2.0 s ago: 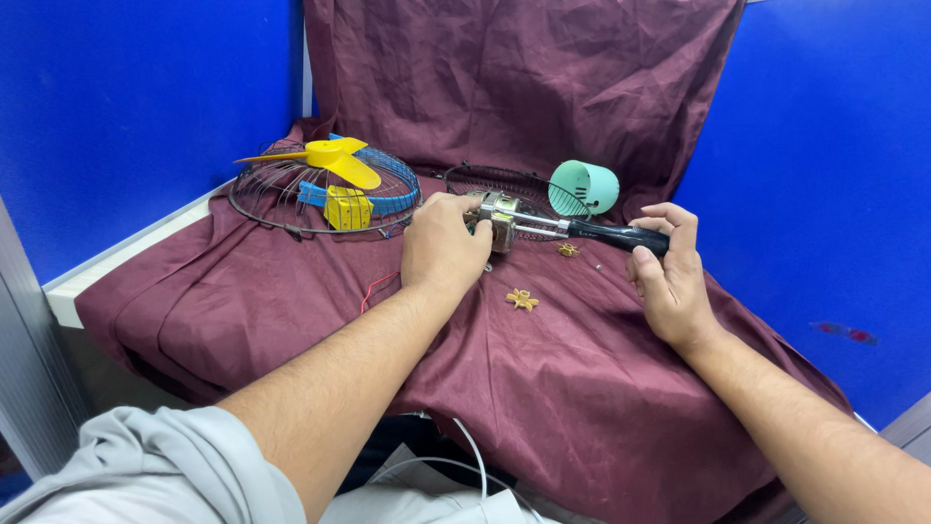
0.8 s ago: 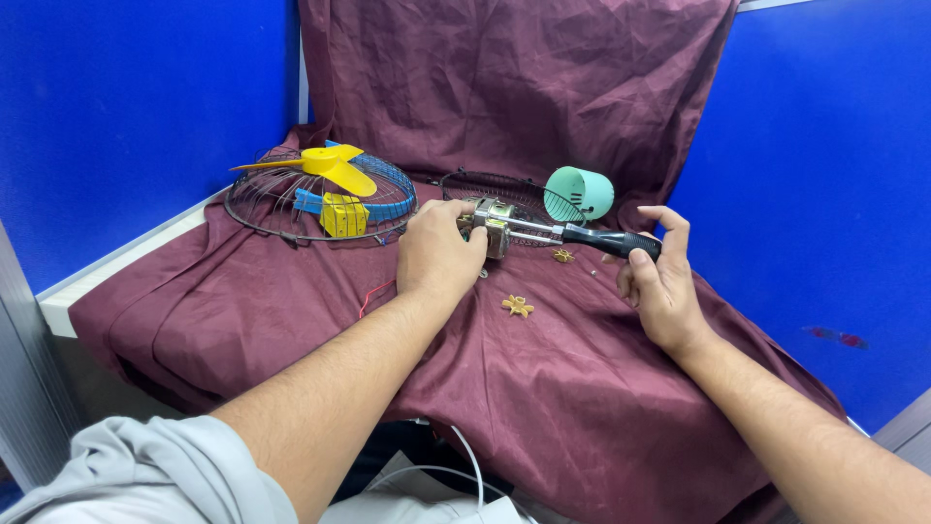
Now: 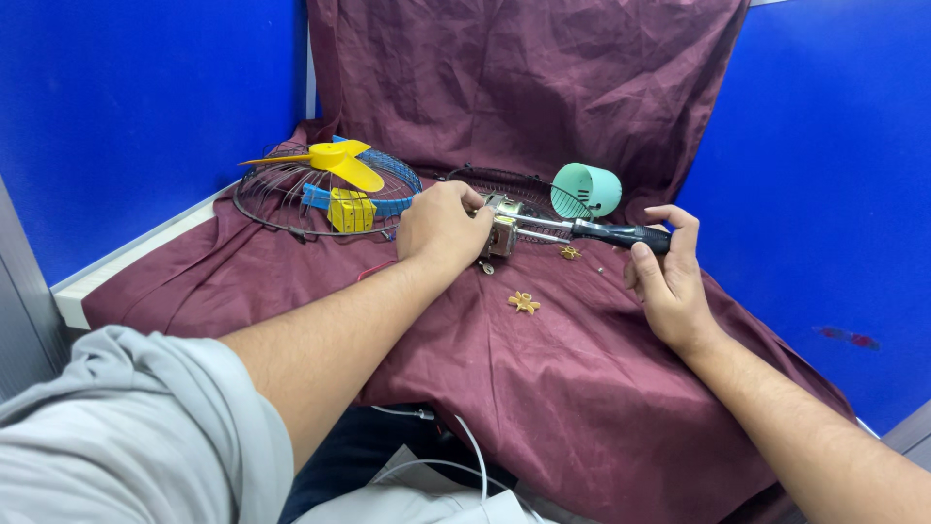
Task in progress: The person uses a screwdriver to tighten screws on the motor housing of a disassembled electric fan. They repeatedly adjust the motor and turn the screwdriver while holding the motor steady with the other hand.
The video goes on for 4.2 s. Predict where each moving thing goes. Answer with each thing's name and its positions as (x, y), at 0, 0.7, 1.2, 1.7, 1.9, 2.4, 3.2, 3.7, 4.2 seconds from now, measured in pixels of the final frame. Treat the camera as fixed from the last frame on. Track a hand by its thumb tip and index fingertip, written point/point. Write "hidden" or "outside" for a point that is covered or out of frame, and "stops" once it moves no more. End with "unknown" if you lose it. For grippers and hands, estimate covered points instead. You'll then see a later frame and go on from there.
left hand: (488, 209)/(477, 207) (500, 206)/(473, 206) (478, 177)/(464, 210) (477, 178)/(465, 208) (477, 180)/(463, 209) (476, 191)/(466, 202) (474, 197)/(467, 203) stops
right hand: (638, 244)/(647, 217) (637, 243)/(637, 227) (634, 240)/(629, 235) (632, 248)/(641, 228) (633, 240)/(635, 224) (625, 249)/(622, 226) (629, 243)/(620, 234) (635, 248)/(635, 223) (640, 238)/(627, 222)

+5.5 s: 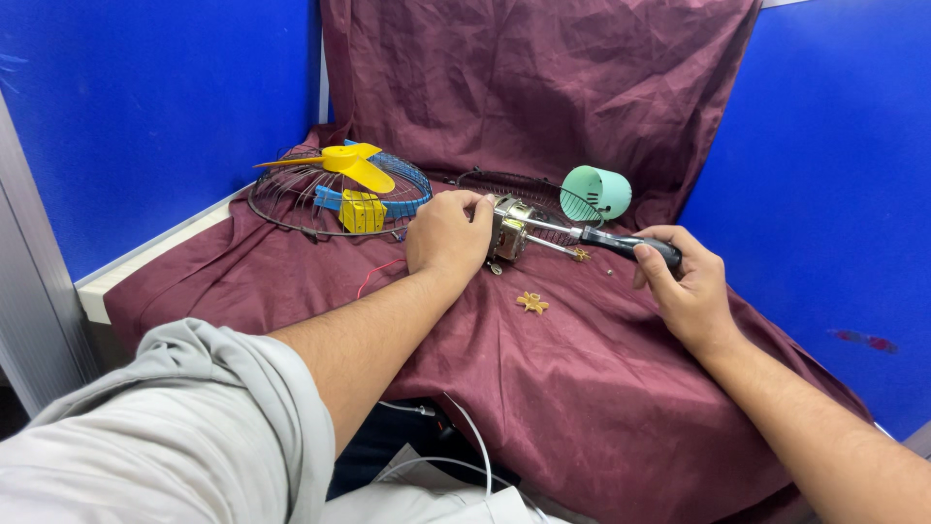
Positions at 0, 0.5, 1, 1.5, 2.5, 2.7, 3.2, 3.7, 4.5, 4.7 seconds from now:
right hand: (639, 249)/(636, 238) (632, 258)/(640, 237) (624, 267)/(639, 234) (631, 255)/(630, 233) (632, 251)/(633, 246) (636, 247)/(634, 237) (632, 251)/(628, 242) (629, 261)/(641, 243) (635, 251)/(637, 243) (639, 265)/(654, 226)

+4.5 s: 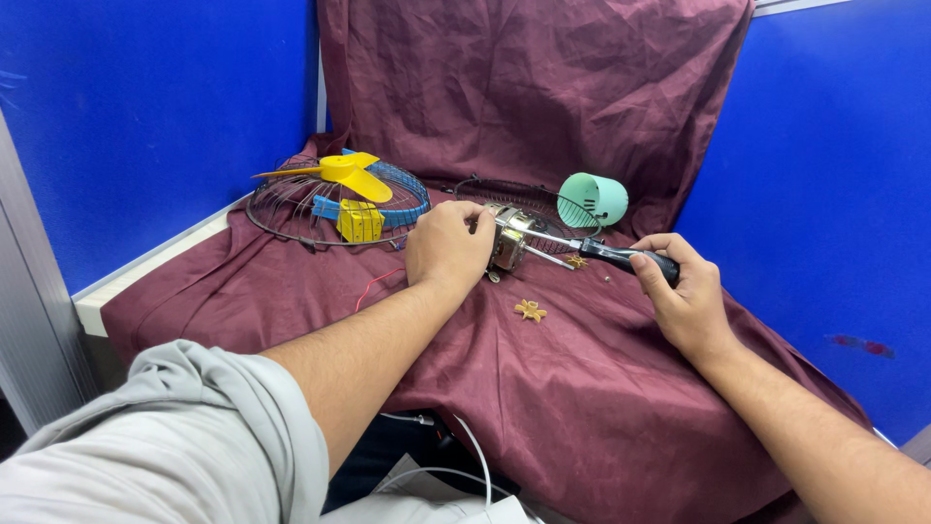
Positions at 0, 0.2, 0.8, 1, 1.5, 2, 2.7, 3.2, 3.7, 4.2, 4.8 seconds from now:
black-handled screwdriver: (607, 253) (606, 253) (606, 248) (607, 248) (606, 250) (606, 251) (600, 251) (603, 251) (604, 253) (610, 250) (686, 227)
left hand: (488, 209)/(484, 213) (488, 208)/(484, 212) (489, 206)/(484, 210) (487, 207)/(483, 210) (488, 206)/(483, 211) (487, 206)/(482, 211) (484, 207)/(482, 210) (487, 208)/(483, 210) (489, 209)/(486, 209) (482, 208)/(482, 203) (519, 274)/(473, 217)
right hand: (632, 257)/(634, 249) (636, 271)/(651, 232) (634, 260)/(644, 230) (633, 263)/(642, 237) (638, 265)/(647, 229) (642, 251)/(645, 236) (627, 267)/(633, 243) (633, 270)/(646, 235) (638, 255)/(632, 247) (651, 245)/(641, 244) (699, 234)/(710, 225)

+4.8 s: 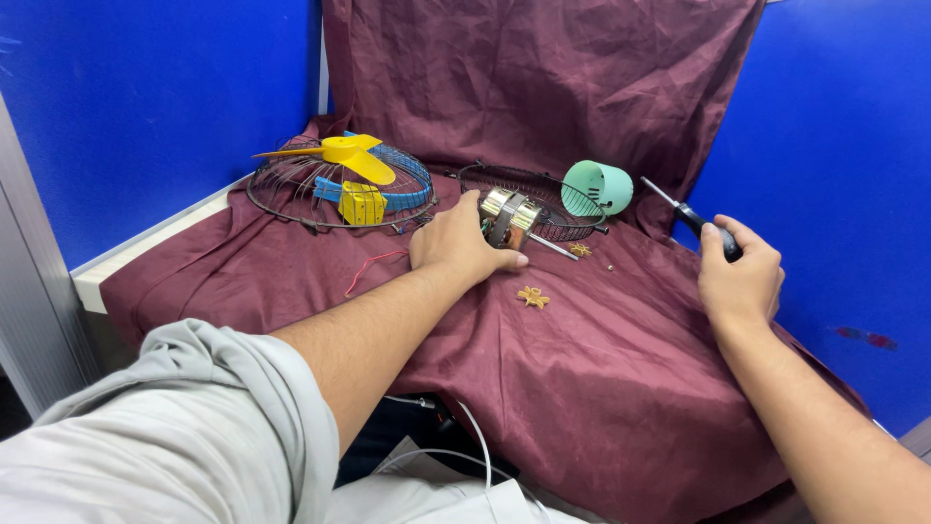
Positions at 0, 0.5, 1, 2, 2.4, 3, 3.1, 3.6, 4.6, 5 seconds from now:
metal fan motor with wires: (508, 220) (508, 213) (508, 228) (548, 229) (596, 196) (569, 223) (564, 229) (553, 244) stops
black-handled screwdriver: (694, 220) (649, 264) (648, 267) (686, 286) stops
long silver screw: hidden hidden hidden (505, 242) (505, 242) (507, 229) (507, 226) (510, 214) (543, 243) (614, 194)
left hand: (523, 263)/(478, 205) (522, 243)/(480, 172) (532, 224)/(468, 157) (396, 144)/(390, 122) (458, 190)/(453, 185) (500, 250)/(500, 241) (498, 246)/(494, 240) (506, 215)/(502, 206) (535, 241)/(524, 227) (448, 239)/(442, 235)
right hand: (707, 227)/(717, 219) (658, 276)/(672, 257) (651, 276)/(668, 254) (555, 241)/(569, 196) (609, 205)/(624, 185) (584, 230)/(599, 197) (578, 237)/(592, 199) (562, 256)/(571, 212) (554, 253)/(554, 239) (624, 201)/(623, 197)

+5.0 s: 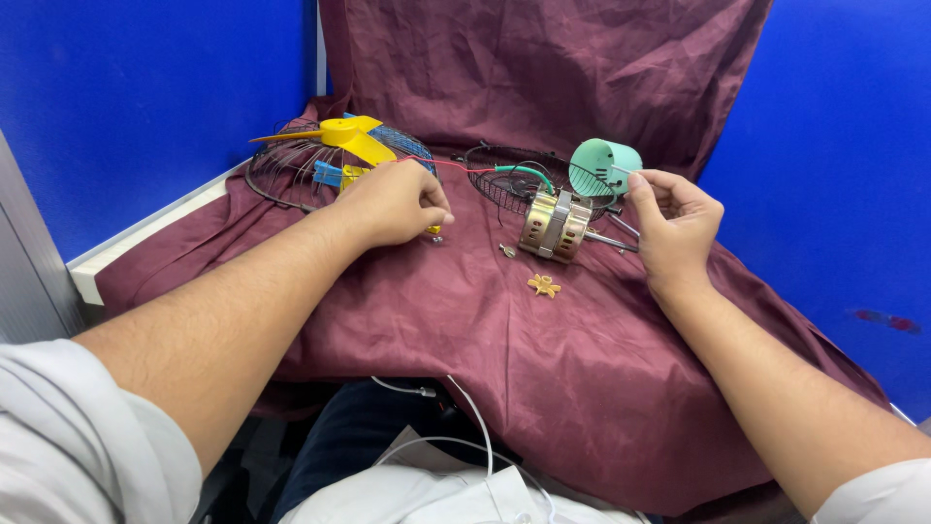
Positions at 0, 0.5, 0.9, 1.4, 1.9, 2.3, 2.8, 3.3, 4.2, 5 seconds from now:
long silver screw: (621, 170) (589, 197) (578, 207) (579, 208) (575, 206) (572, 208) (571, 206) (576, 202) hidden hidden
left hand: (448, 220)/(443, 217) (460, 214)/(451, 215) (529, 192)/(522, 198) (548, 197)/(538, 201) (545, 198)/(541, 198) (549, 209)/(547, 192) (551, 210)/(549, 192) (551, 205)/(554, 196) stops
right hand: (631, 178)/(630, 173) (606, 199)/(606, 198) (594, 212)/(596, 213) (592, 213)/(594, 210) (582, 216)/(589, 203) (578, 217)/(584, 210) (581, 212)/(584, 202) (586, 215)/(587, 212) (583, 213)/(583, 204) (588, 210)/(594, 196)

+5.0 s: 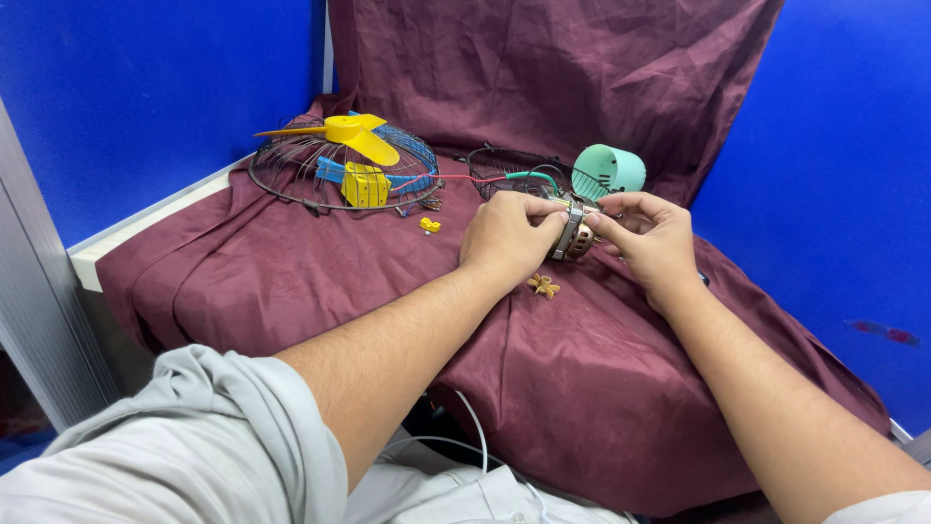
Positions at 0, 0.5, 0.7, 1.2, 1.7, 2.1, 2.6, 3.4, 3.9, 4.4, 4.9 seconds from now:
black-handled screwdriver: (703, 278) (703, 278) (703, 278) (703, 278) (682, 245) (707, 212) (683, 231) (671, 242) stops
left hand: (562, 216)/(564, 206) (563, 223)/(559, 207) (554, 219)/(552, 203) (543, 219)/(545, 200) stops
right hand: (593, 218)/(599, 204) (589, 223)/(590, 208) (589, 221)/(589, 209) (661, 220)/(660, 221) (691, 254)/(693, 228) (730, 213)/(729, 213) (709, 234)/(709, 228) (701, 237)/(700, 237) stops

